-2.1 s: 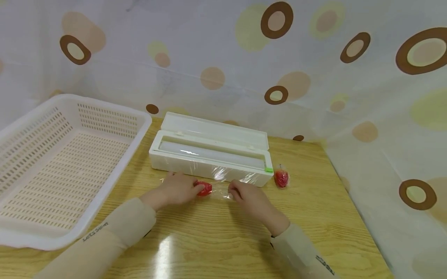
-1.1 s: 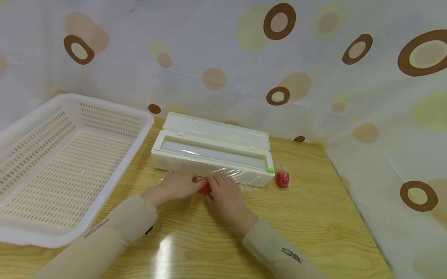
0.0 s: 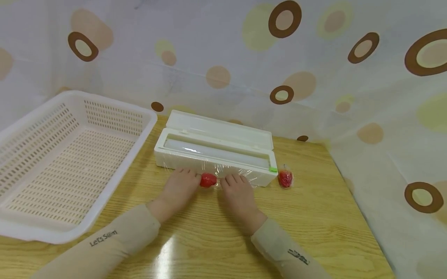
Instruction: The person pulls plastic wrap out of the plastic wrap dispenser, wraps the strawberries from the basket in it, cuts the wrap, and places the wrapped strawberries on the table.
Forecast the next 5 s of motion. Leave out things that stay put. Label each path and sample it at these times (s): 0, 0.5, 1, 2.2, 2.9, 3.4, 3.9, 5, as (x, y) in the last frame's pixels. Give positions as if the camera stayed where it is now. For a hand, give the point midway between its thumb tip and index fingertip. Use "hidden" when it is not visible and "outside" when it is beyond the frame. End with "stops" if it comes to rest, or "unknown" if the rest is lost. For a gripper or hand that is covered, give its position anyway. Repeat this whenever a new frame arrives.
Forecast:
right hand: (229, 180) (228, 182) (227, 181) (227, 180) (262, 177) (265, 182) (261, 179) unknown

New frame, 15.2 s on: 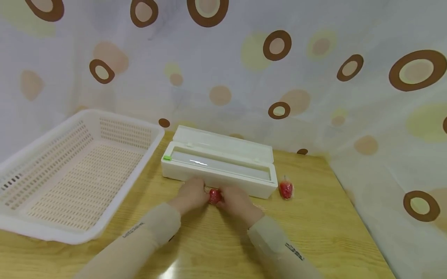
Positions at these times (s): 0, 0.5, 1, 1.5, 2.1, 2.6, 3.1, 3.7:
red strawberry: (214, 196) (215, 188) (212, 175) (216, 180) (215, 180) (219, 179) (227, 182) hidden
clear plastic wrap sheet: (217, 198) (225, 200) (221, 188) (218, 176) (216, 175) (220, 174) (229, 177) hidden
left hand: (212, 193) (224, 185) (222, 174) (223, 174) (222, 174) (224, 177) (231, 177) unknown
right hand: (223, 198) (224, 193) (224, 195) (226, 182) (228, 174) (228, 176) (232, 180) unknown

